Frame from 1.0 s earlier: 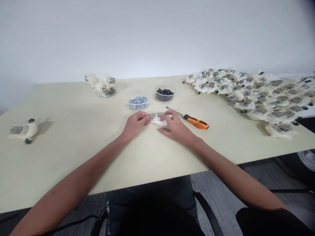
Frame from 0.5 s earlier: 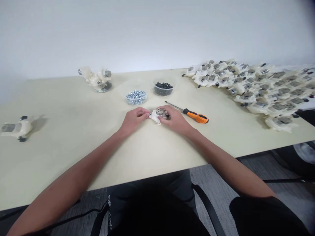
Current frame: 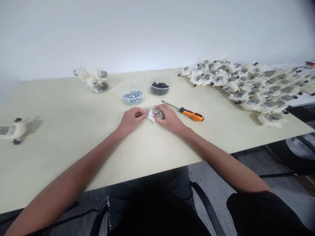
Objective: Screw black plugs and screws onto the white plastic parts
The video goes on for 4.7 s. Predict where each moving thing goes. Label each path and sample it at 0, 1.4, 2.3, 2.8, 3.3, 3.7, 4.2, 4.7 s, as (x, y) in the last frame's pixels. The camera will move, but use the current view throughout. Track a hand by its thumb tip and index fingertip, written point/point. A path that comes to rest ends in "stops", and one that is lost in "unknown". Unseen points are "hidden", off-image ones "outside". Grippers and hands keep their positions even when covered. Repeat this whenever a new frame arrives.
small black plug: (147, 115) (147, 115) (148, 113) (149, 115) (148, 112) (148, 108) stops
left hand: (146, 115)/(146, 116) (147, 117)/(146, 117) (146, 114)/(145, 114) (147, 117)/(147, 116) (148, 116)/(146, 116) (148, 112)/(147, 111) (147, 110)/(145, 113) (144, 107)/(144, 113)
right hand: (155, 116)/(153, 111) (152, 118)/(150, 116) (153, 115)/(151, 115) (152, 116)/(150, 115) (154, 117)/(148, 118) (157, 108)/(151, 109) stops

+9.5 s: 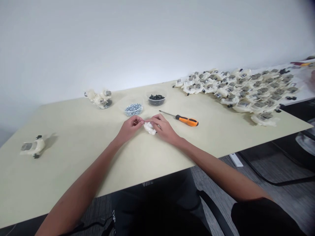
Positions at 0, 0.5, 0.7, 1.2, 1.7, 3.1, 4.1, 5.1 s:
left hand: (144, 122)/(143, 123) (143, 122)/(143, 123) (143, 122)/(143, 122) (143, 123)/(142, 124) (143, 129)/(142, 129) (142, 128)/(145, 129) (143, 129)/(142, 132) (145, 128)/(145, 126)
right hand: (153, 122)/(145, 122) (153, 123)/(145, 123) (153, 123)/(145, 122) (154, 123)/(145, 122) (151, 128)/(142, 129) (150, 127)/(147, 125) (148, 127)/(147, 125) (153, 123)/(150, 121)

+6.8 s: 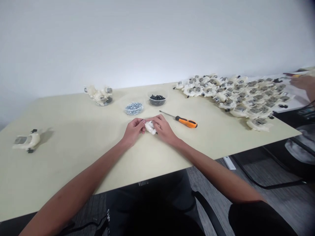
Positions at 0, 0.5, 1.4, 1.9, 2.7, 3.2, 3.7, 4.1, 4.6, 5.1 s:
orange and black screwdriver: (180, 120) (179, 119) (171, 125) (171, 125) (177, 123) (182, 126) (183, 127) (181, 124) (183, 126) (177, 121)
left hand: (146, 121)/(145, 123) (145, 121)/(144, 123) (143, 121)/(141, 123) (143, 122)/(142, 123) (147, 123)/(146, 123) (151, 123)/(153, 124) (151, 123)/(154, 124) (151, 123)/(155, 124) (151, 122)/(155, 124) (148, 122)/(151, 127)
right hand: (154, 122)/(146, 120) (177, 122)/(178, 116) (176, 127)/(171, 123) (176, 128)/(171, 123) (184, 127)/(177, 122) (188, 130)/(181, 124) (191, 131)/(192, 122) (190, 129)/(188, 122) (192, 129)/(190, 122) (179, 125)/(178, 117)

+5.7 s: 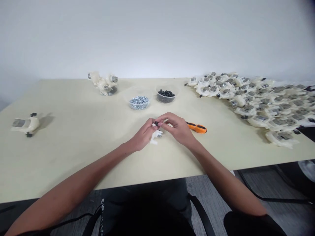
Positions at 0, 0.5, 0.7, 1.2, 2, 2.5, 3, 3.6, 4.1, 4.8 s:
left hand: (157, 127)/(158, 128) (155, 130)/(156, 121) (155, 130)/(155, 122) (154, 121)/(153, 121) (151, 119)/(151, 123) (153, 128)/(154, 120) (154, 130)/(156, 122) (156, 130)/(157, 119) (157, 132)/(159, 121) (156, 126)/(155, 122)

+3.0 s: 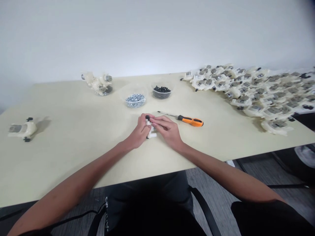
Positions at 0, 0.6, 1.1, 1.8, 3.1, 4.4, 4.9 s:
left hand: (151, 126)/(152, 118) (152, 126)/(153, 115) (154, 128)/(155, 117) (152, 123)/(152, 118) (146, 116)/(146, 118) (148, 120)/(147, 122) (150, 121)/(147, 124)
right hand: (154, 124)/(149, 121) (154, 120)/(154, 119) (155, 121)/(154, 121) (154, 121)/(154, 121) (147, 136)/(149, 118) (155, 132)/(147, 119) (152, 129)/(149, 121)

